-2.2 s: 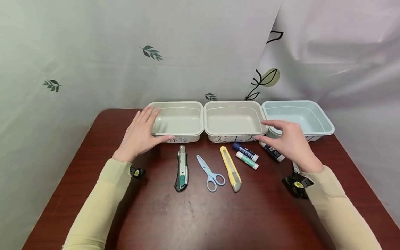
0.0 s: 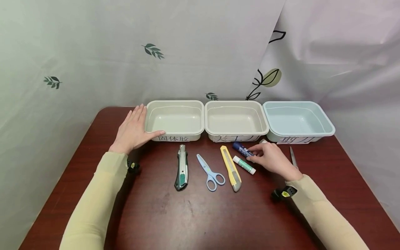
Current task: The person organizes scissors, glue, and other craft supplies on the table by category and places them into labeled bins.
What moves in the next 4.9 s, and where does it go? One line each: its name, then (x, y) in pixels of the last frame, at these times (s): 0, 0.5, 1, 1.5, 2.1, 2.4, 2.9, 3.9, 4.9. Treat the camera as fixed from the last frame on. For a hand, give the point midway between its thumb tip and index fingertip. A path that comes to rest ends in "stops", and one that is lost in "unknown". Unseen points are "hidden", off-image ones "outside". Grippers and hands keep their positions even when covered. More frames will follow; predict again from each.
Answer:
dark blue glue stick: (245, 151) (245, 151) (243, 150) (229, 146) (222, 127) (216, 112) (208, 108) (157, 124) (157, 124)
right hand: (247, 156) (248, 156) (246, 156) (231, 152) (223, 132) (216, 118) (207, 112) (209, 113) (240, 119)

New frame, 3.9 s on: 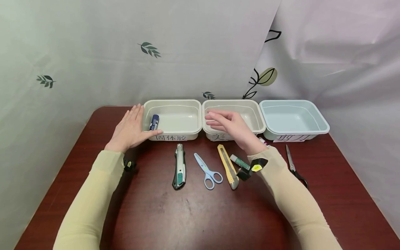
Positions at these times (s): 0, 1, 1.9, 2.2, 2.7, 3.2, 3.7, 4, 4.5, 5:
right hand: (206, 112) (238, 117) (236, 141) (235, 147) (234, 158) (236, 162) stops

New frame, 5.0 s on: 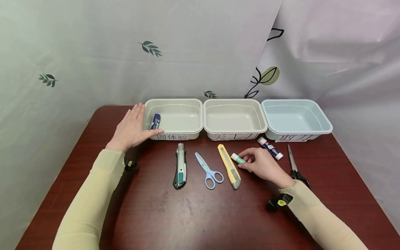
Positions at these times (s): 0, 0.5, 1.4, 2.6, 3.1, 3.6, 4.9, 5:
green and white glue stick: (241, 162) (243, 149) (234, 128) (212, 110) (206, 110) (194, 114) (162, 123) (162, 123)
right hand: (238, 163) (239, 150) (230, 127) (208, 106) (202, 106) (196, 100) (200, 106) (201, 107)

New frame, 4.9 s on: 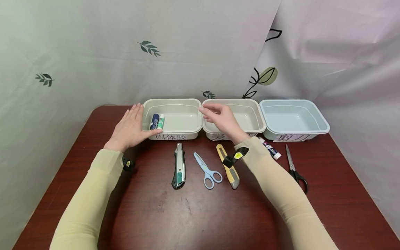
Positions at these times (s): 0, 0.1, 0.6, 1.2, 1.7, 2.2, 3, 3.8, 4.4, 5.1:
right hand: (198, 106) (200, 107) (210, 109) (230, 114) (244, 125) (257, 129) (272, 135) (269, 145) (267, 148) (265, 150)

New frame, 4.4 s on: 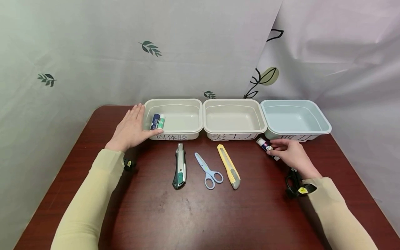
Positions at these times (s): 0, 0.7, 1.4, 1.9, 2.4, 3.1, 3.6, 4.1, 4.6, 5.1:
navy glue stick with white ends: (267, 148) (267, 149) (265, 149) (263, 148) (259, 149) (252, 151) (244, 152) (239, 151) (231, 150) (226, 147)
right hand: (268, 148) (266, 150) (264, 150) (262, 149) (259, 150) (251, 152) (243, 153) (238, 153) (229, 152) (223, 147)

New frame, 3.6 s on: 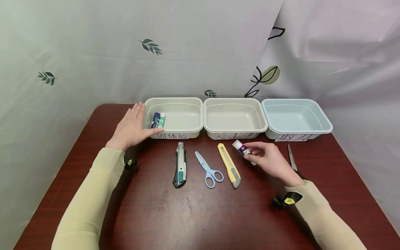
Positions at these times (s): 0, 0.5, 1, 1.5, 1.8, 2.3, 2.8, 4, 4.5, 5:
navy glue stick with white ends: (244, 151) (239, 150) (232, 149) (227, 146) (225, 142) (222, 129) (219, 117) (203, 107) (171, 124) (171, 124)
right hand: (244, 153) (238, 152) (230, 151) (224, 146) (221, 140) (219, 126) (215, 114) (199, 103) stops

